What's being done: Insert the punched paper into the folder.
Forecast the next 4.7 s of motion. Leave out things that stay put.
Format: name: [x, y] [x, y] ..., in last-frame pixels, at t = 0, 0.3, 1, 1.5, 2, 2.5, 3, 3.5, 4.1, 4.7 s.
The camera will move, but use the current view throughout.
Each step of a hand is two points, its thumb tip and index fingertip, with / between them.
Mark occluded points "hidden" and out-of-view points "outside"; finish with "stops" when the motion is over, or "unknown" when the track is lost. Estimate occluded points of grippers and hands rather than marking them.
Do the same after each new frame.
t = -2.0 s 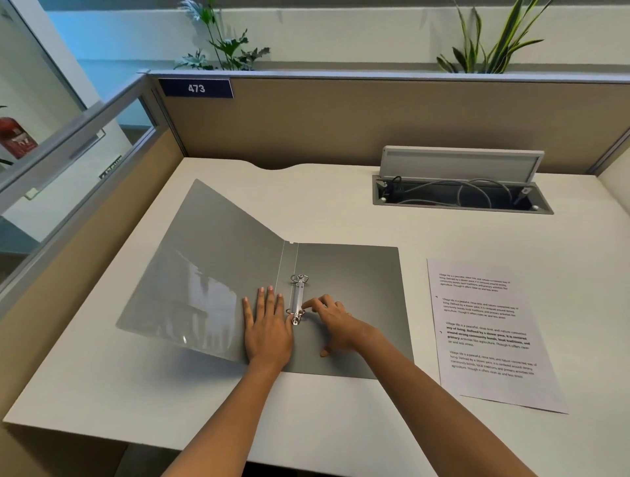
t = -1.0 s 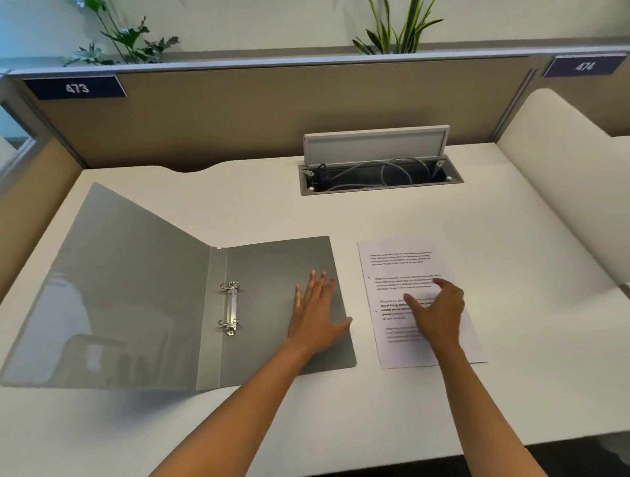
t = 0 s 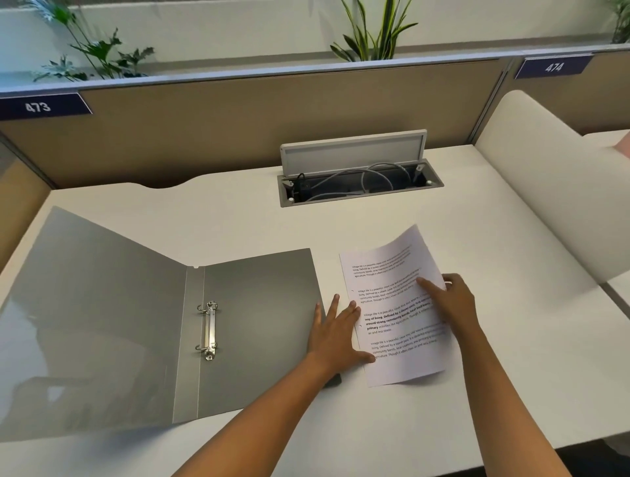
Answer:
punched printed paper sheets: [396, 307] [399, 298] [413, 251] [413, 271] [323, 297] [254, 316] [254, 322] [252, 322] [253, 325] [258, 329]
left hand: [376, 353]/[357, 302] [382, 324]/[336, 283] [380, 246]/[378, 238] [385, 273]/[381, 259] [290, 282]/[289, 285] [199, 312]/[200, 309] [211, 313]/[209, 318] [210, 310]/[207, 318] [206, 338]/[195, 348] [216, 351]/[196, 368]
right hand: [420, 280]/[433, 279] [435, 277]/[433, 268] [439, 262]/[446, 248] [427, 282]/[436, 268] [355, 280]/[351, 283] [284, 287]/[286, 291] [284, 292]/[289, 293] [282, 290]/[289, 293] [283, 293]/[292, 294] [293, 305]/[295, 302]

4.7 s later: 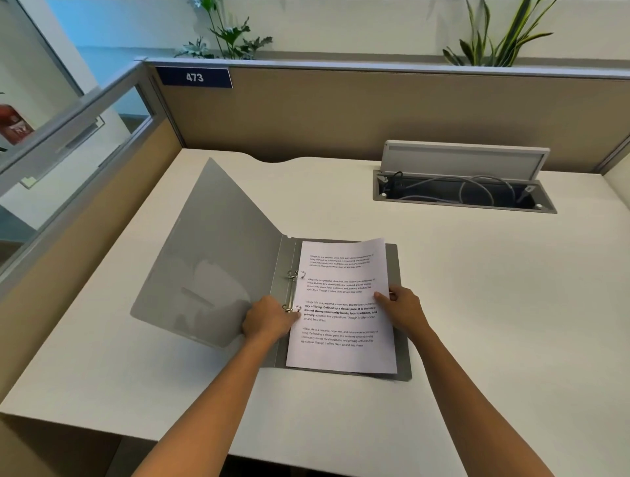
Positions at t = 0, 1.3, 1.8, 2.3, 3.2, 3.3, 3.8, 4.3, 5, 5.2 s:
punched printed paper sheets: [342, 305] [350, 312] [341, 306] [349, 305] [322, 309] [323, 309] [320, 308] [322, 302] [333, 301] [333, 301]
left hand: [299, 314]/[282, 323] [313, 304]/[293, 318] [375, 286]/[369, 287] [356, 294]/[359, 296] [225, 250]/[220, 255] [234, 256]/[228, 244] [287, 277]/[301, 270] [344, 271]/[342, 278] [345, 284]/[345, 283] [336, 284]/[335, 284]
right hand: [377, 293]/[377, 291] [389, 310]/[391, 311] [362, 302]/[364, 278] [366, 303]/[369, 286] [378, 317]/[376, 310] [376, 318]/[375, 311] [359, 291]/[354, 282] [331, 287]/[338, 274] [344, 288]/[349, 279] [348, 286]/[350, 280]

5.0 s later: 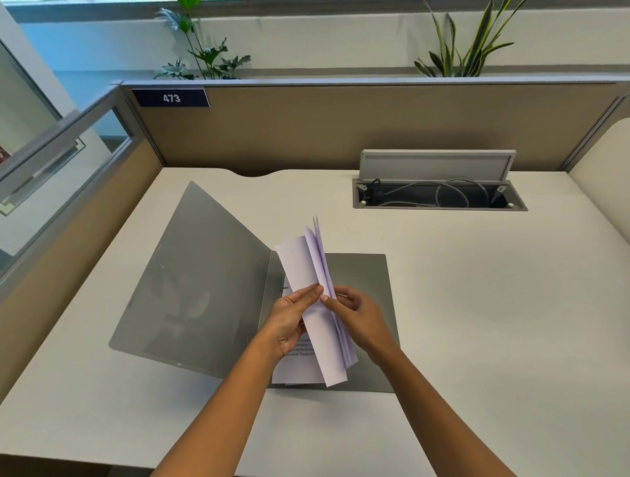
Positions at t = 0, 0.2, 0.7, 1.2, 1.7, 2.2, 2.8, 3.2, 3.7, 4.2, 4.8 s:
punched printed paper sheets: [315, 310] [315, 310] [293, 312] [289, 312] [295, 314] [303, 307] [315, 309] [291, 314] [287, 317] [316, 318] [332, 320]
left hand: [325, 291]/[326, 291] [317, 292]/[317, 292] [228, 271]/[225, 275] [214, 283]/[192, 267] [237, 275]/[264, 264] [312, 276]/[314, 280] [301, 288]/[304, 290] [214, 265]/[216, 265] [200, 273]/[187, 269] [271, 267]/[271, 267] [335, 303]/[321, 289]
right hand: [324, 296]/[330, 287] [328, 294]/[331, 287] [365, 315]/[363, 312] [371, 322]/[365, 315] [349, 296]/[343, 295] [302, 295]/[313, 278] [340, 297]/[339, 293] [369, 318]/[368, 313] [371, 324]/[374, 326] [369, 326]/[371, 326] [381, 318]/[375, 325]

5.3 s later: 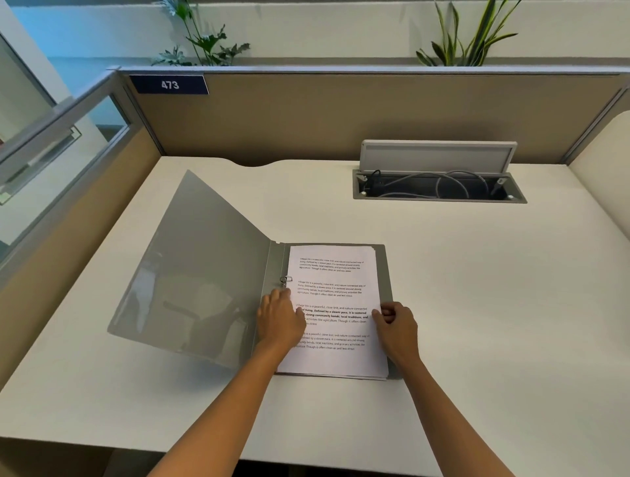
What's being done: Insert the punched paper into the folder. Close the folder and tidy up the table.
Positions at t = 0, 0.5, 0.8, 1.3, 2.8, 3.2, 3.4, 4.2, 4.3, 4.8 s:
grey ring binder: [258, 298] [258, 298] [258, 298] [258, 298] [258, 298] [258, 298] [258, 298] [265, 306] [267, 306] [297, 315]
left hand: [299, 306]/[290, 291] [297, 316]/[291, 296] [325, 338]/[301, 291] [335, 376]/[348, 318] [355, 362]/[349, 330] [293, 256]/[276, 240] [262, 237]/[237, 221] [231, 209]/[178, 188] [236, 214]/[183, 194] [308, 202]/[269, 179]
right hand: [376, 312]/[381, 307] [375, 323]/[382, 306] [378, 316]/[381, 312] [376, 317]/[383, 310] [378, 317]/[383, 311] [392, 318]/[386, 312] [395, 323]/[389, 314] stops

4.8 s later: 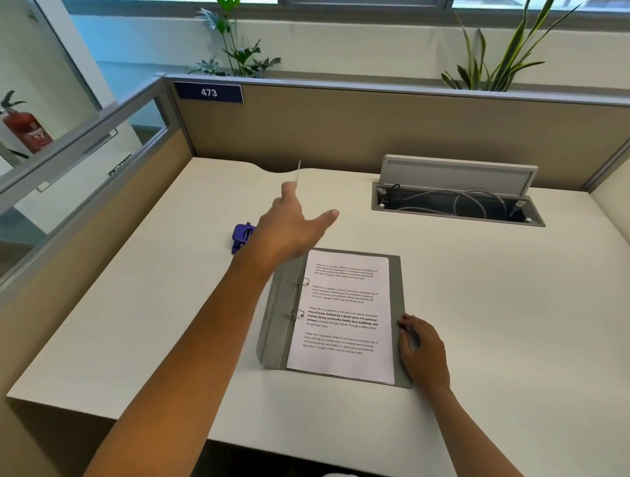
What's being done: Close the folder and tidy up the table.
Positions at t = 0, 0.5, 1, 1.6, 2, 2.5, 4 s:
grey ring binder: [320, 305] [346, 298] [348, 309] [345, 309] [342, 295] [331, 241] [325, 213]
left hand: [335, 205]/[299, 183] [346, 261]/[316, 252] [330, 308]/[306, 280] [331, 306]/[291, 270] [329, 279]/[289, 260] [314, 230]/[282, 214] [326, 230]/[311, 213]
right hand: [404, 333]/[400, 323] [428, 319]/[422, 308] [434, 313]/[423, 313] [398, 305]/[405, 306] [384, 288]/[390, 287] [374, 237]/[380, 236] [336, 241]/[350, 224]

